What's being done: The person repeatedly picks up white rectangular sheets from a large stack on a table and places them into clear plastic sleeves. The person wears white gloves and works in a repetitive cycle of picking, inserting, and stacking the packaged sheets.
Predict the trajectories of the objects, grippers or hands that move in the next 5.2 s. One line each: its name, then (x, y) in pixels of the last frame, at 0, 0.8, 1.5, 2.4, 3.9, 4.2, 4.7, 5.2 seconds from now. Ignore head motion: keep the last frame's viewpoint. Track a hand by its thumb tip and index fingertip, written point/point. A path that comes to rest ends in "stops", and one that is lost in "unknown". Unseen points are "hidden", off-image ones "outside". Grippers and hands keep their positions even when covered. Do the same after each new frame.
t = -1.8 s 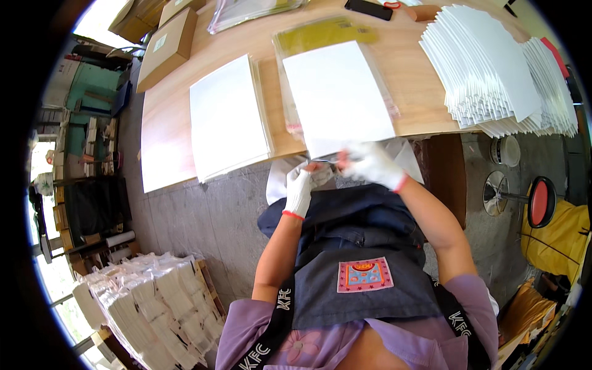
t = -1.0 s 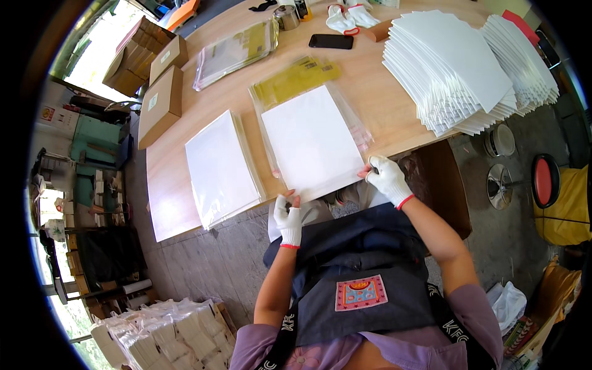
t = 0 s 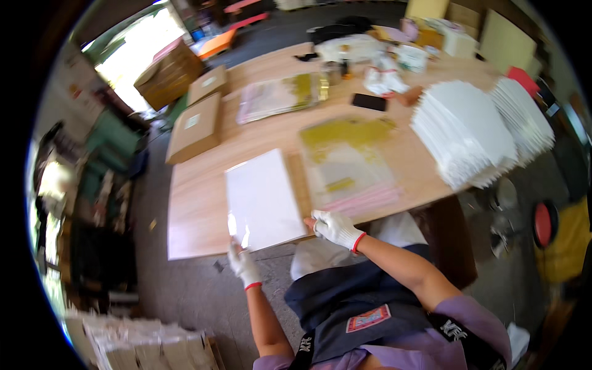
white rectangular sheet: hidden (472, 118) (435, 222) (415, 212) (358, 189) stops
clear plastic sleeve: (350, 166) (343, 169) (339, 165) (345, 162) (355, 184) stops
left hand: (241, 247)/(233, 238) (386, 200)/(383, 181) (353, 195)/(356, 185) (350, 192)/(360, 184) (376, 236)/(378, 234) (357, 242)/(360, 242) (338, 242)/(341, 245) (342, 245)/(345, 249)
right hand: (314, 224)/(322, 225) (496, 161)/(495, 166) (482, 223)/(469, 216) (451, 235)/(444, 226) (392, 226)/(384, 226) (374, 239)/(370, 240) (363, 250)/(366, 246) (352, 249)/(354, 244)

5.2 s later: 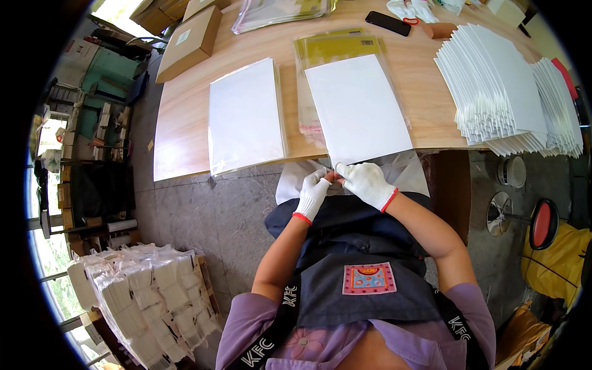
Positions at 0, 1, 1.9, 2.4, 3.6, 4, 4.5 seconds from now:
white rectangular sheet: (357, 109) (354, 114) (359, 109) (358, 116) (265, 99) (247, 114) (247, 114)
clear plastic sleeve: (357, 108) (355, 113) (359, 108) (359, 115) (265, 99) (247, 114) (247, 114)
left hand: (332, 172)/(335, 176) (323, 172)/(327, 176) (327, 167)/(332, 171) (324, 178)/(324, 181) (231, 164)/(225, 150) (214, 174)/(203, 163) (239, 158)/(233, 144)
right hand: (341, 179)/(345, 173) (440, 167)/(440, 168) (337, 175)/(342, 169) (456, 198)/(457, 201) (327, 142)/(326, 142) (324, 134)/(323, 137) (524, 137)/(517, 133)

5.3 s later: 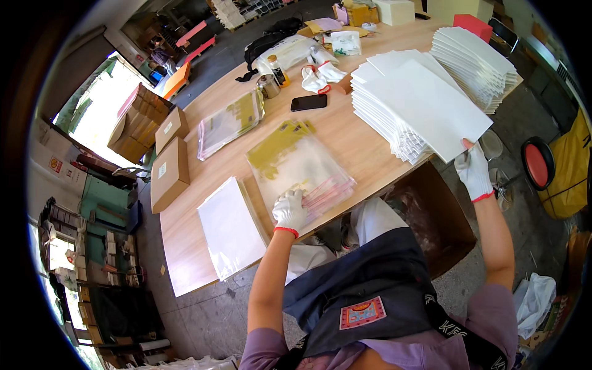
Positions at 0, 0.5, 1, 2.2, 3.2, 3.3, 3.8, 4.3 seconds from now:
white rectangular sheet: (428, 106) (355, 221) (354, 196) (352, 210) (256, 204) (256, 204) (256, 204) (292, 191)
clear plastic sleeve: (301, 171) (298, 172) (290, 173) (304, 185) (255, 204) (255, 204) (255, 204) (291, 191)
left hand: (304, 205)/(300, 193) (292, 206)/(291, 197) (284, 203)/(290, 196) (339, 205)/(331, 197) outside unknown
right hand: (462, 141)/(459, 137) (399, 206)/(388, 202) (400, 204)/(393, 198) (398, 228)/(392, 223) (398, 342)/(265, 359) (404, 345)/(297, 365) (349, 246)/(337, 241) (315, 244)/(316, 239)

